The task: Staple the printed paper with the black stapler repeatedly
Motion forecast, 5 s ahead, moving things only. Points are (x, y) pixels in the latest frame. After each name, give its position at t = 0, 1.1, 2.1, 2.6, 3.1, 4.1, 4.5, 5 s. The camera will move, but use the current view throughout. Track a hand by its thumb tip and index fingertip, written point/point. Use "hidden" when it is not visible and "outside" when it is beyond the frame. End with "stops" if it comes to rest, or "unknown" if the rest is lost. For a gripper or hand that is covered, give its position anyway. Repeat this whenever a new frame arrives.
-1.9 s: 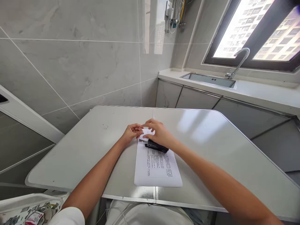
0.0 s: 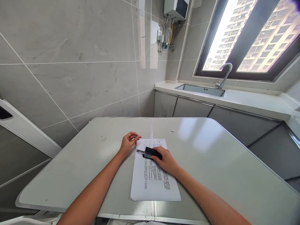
black stapler: (153, 154) (157, 150) (157, 150) (159, 151) (159, 150) (173, 139) (168, 144) (160, 152)
left hand: (139, 137)/(138, 136) (146, 149)/(147, 146) (147, 152)/(148, 147) (146, 153)/(147, 148) (150, 154)/(150, 147) (149, 155)/(151, 147) (149, 150)/(151, 145) (150, 152)/(152, 149)
right hand: (153, 156)/(151, 150) (157, 152)/(157, 147) (158, 152)/(157, 147) (159, 153)/(158, 148) (158, 153)/(157, 147) (174, 140)/(172, 135) (168, 145)/(167, 139) (160, 154)/(158, 149)

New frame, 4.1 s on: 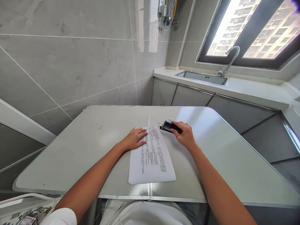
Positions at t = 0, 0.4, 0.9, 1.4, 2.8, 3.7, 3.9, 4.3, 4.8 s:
black stapler: (171, 127) (166, 132) (157, 140) (153, 144) (162, 132) (162, 131) (161, 132) (161, 131) (162, 129)
printed white paper: (151, 155) (148, 157) (149, 158) (149, 158) (145, 163) (146, 164) (146, 164) (146, 163) (148, 161)
left hand: (146, 143)/(148, 135) (146, 138)/(148, 133) (147, 140)/(149, 137) (147, 142)/(150, 138) (147, 149)/(152, 141) (147, 149)/(152, 141) (147, 149)/(152, 141) (147, 148)/(151, 140) (143, 134)/(146, 132)
right hand: (172, 128)/(170, 123) (166, 133)/(164, 128) (157, 142)/(155, 137) (152, 145)/(151, 139) (165, 133)/(157, 128) (165, 132)/(157, 129) (165, 134)/(156, 130) (167, 134)/(158, 127) (163, 133)/(161, 124)

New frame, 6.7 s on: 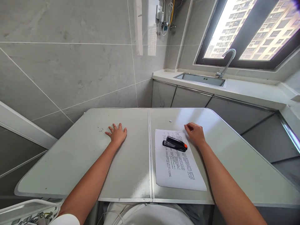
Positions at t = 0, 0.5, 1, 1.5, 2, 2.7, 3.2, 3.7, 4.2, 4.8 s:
black stapler: (175, 144) (172, 150) (164, 151) (156, 147) (136, 135) (131, 142) (133, 144) stops
printed white paper: (177, 160) (177, 166) (171, 170) (166, 171) (133, 159) (130, 161) stops
small strip of staples: (170, 121) (170, 121) (170, 121) (170, 121) (170, 121) (170, 121) (167, 122) (150, 122) (133, 123) (133, 123)
left hand: (125, 128)/(120, 125) (125, 129)/(120, 125) (119, 127)/(119, 124) (119, 128)/(119, 124) (112, 124)/(115, 122) (117, 125)/(120, 125) stops
right hand: (185, 126)/(185, 129) (176, 156)/(165, 148) (166, 158)/(157, 150) (158, 152)/(152, 144) (134, 139)/(133, 131) (127, 147)/(127, 137) (170, 123)/(167, 121) (144, 122)/(142, 123) (138, 121)/(136, 121) (199, 130)/(201, 132)

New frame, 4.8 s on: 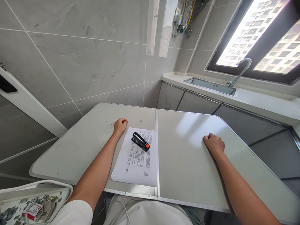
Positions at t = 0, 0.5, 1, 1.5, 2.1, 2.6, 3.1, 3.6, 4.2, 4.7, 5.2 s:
black stapler: (141, 142) (141, 142) (141, 142) (141, 142) (141, 142) (150, 144) (160, 145) (159, 142) stops
printed white paper: (136, 157) (136, 157) (136, 157) (136, 157) (137, 157) (148, 161) (160, 159) stops
left hand: (125, 121)/(128, 123) (129, 123)/(131, 125) (139, 128)/(141, 129) (142, 130)/(140, 130) (141, 127)/(140, 129) (140, 127)/(140, 126) (145, 136)/(145, 137) (146, 140)/(144, 138) (151, 145)/(148, 140) (149, 145)/(148, 140) (150, 142)/(149, 139)
right hand: (207, 136)/(208, 139) (206, 138)/(206, 140) (206, 138)/(206, 139) (191, 135)/(191, 138) (152, 142)/(149, 140) (163, 145)/(164, 134) (169, 138)/(169, 137) (163, 147)/(163, 138) (164, 143)/(166, 140) (163, 143)/(167, 143) (160, 144)/(160, 137)

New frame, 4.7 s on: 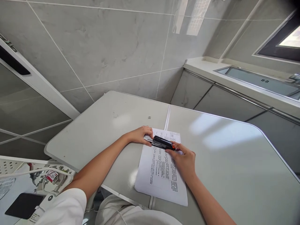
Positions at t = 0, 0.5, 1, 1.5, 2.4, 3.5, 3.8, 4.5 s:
small strip of staples: (149, 117) (149, 117) (149, 117) (149, 117) (149, 117) (149, 117) (149, 117) (191, 132)
left hand: (151, 148)/(152, 141) (152, 145)/(153, 140) (151, 145)/(155, 132) (153, 126)/(157, 128) (151, 128)/(152, 124) (144, 121)/(144, 124) (147, 124)/(149, 120) (144, 124)/(149, 125)
right hand: (168, 149)/(173, 151) (165, 150)/(166, 141) (169, 146)/(167, 140) (171, 152)/(161, 144) (164, 151)/(166, 144) (195, 140)/(192, 140) (194, 142)/(191, 142) (194, 141)/(189, 136)

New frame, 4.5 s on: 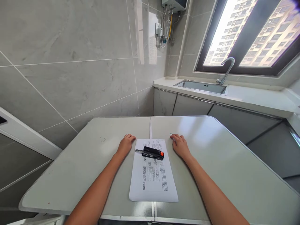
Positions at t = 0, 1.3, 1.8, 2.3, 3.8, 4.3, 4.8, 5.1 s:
black stapler: (153, 153) (153, 154) (153, 153) (154, 155) (173, 144) (175, 149) (175, 151) (170, 147)
left hand: (132, 139)/(137, 139) (142, 153)/(143, 153) (137, 152)/(138, 153) (145, 152)/(147, 149) (148, 159)/(153, 151) (148, 157)/(151, 149) (158, 170)/(165, 160) (156, 171)/(163, 162)
right hand: (175, 141)/(170, 138) (161, 147)/(157, 147) (154, 156)/(151, 147) (155, 157)/(152, 149) (172, 146)/(168, 140) (175, 151)/(170, 147) (174, 154)/(170, 150) (169, 148)/(164, 141)

